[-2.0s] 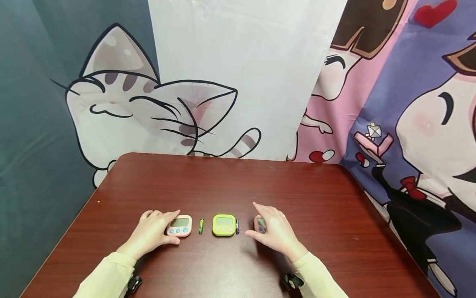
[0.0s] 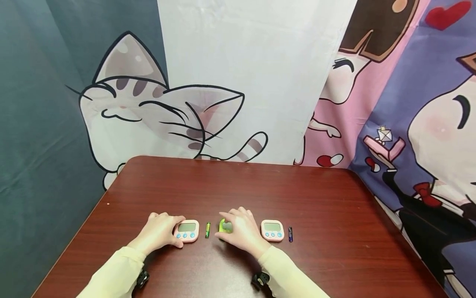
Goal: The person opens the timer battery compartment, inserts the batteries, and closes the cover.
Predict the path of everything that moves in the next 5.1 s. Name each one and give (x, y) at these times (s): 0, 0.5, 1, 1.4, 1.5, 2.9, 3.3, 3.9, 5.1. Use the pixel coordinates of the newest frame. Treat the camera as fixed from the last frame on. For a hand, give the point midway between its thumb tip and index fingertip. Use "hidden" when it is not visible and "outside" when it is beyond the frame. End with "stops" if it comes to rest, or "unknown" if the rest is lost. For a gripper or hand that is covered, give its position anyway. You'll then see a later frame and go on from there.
pink digital timer: (187, 231) (187, 231) (187, 231) (187, 231) (187, 231) (190, 230) (190, 230) (192, 229) (203, 220)
left hand: (182, 235) (182, 235) (182, 235) (183, 236) (183, 236) (186, 234) (186, 234) (188, 233) (199, 224)
right hand: (216, 226) (209, 228) (203, 229) (198, 232) (198, 232) (196, 236) (197, 238) (197, 231) (205, 220)

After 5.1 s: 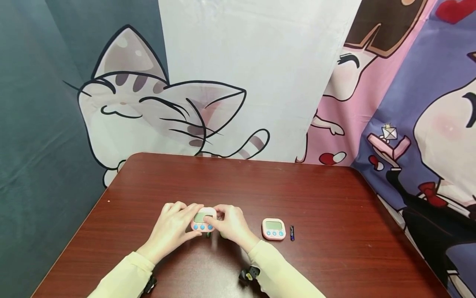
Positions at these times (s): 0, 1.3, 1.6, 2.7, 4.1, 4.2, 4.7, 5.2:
left hand: (200, 222) (198, 213) (197, 213) (197, 218) (198, 219) (197, 219) (198, 216) (196, 213)
right hand: (206, 219) (206, 215) (206, 219) (205, 223) (199, 227) (198, 228) (199, 231) (200, 226)

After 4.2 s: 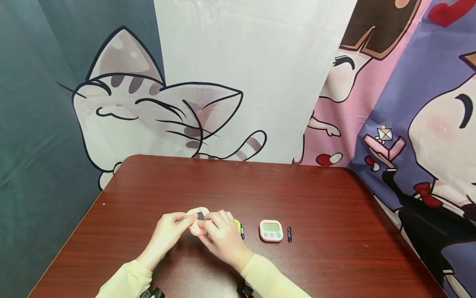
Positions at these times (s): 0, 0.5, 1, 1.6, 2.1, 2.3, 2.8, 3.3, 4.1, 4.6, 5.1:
pink digital timer: (199, 220) (198, 220) (198, 218) (198, 221) (200, 226) (202, 227) (203, 228) (202, 229) stops
pink battery cover: hidden hidden (204, 215) (206, 219) (208, 222) (210, 225) stops
right hand: (195, 230) (195, 233) (197, 228) (203, 217) (204, 222) (207, 225) (209, 228) (209, 231) stops

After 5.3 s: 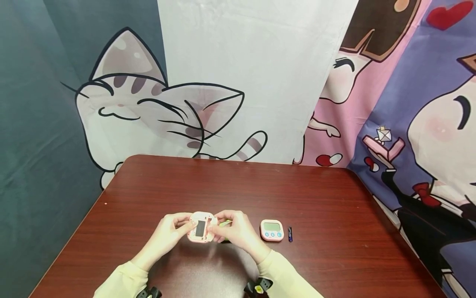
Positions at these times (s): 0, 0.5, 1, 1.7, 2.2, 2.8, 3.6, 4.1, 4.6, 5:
pink digital timer: (201, 228) (199, 227) (201, 226) (194, 225) (194, 226) (194, 226) (194, 226) (192, 225) stops
pink battery cover: (213, 228) (213, 225) (216, 224) (211, 246) (210, 265) stops
left hand: (195, 221) (194, 220) (195, 220) (187, 219) (188, 220) (188, 221) (190, 220) (186, 219) stops
right hand: (208, 227) (211, 225) (212, 226) (209, 239) (207, 259) (208, 263) (208, 259) (207, 239) (205, 237) (202, 237)

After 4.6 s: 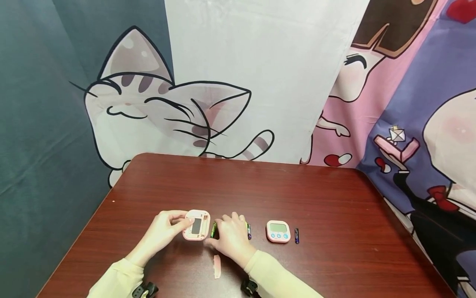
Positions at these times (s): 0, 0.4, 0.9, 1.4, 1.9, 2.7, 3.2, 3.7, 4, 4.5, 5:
green battery: (213, 230) (213, 230) (210, 231) (211, 230) (209, 234) (215, 228) (215, 228) (211, 230) (209, 233) (208, 239) (207, 240)
right hand: (210, 237) (208, 237) (206, 236) (210, 233) (212, 234) (211, 228) (211, 230) (207, 235) (204, 237) (203, 242) (202, 244)

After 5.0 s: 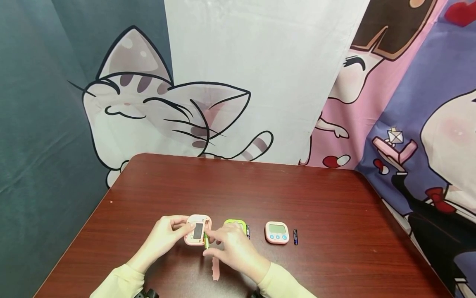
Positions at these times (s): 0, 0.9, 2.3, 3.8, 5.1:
pink digital timer: (198, 230) (199, 231) (203, 242) (203, 242) (200, 239)
left hand: (192, 224) (194, 227) (200, 237) (199, 237) (196, 234)
right hand: (201, 245) (203, 243) (204, 245) (204, 243) (212, 260)

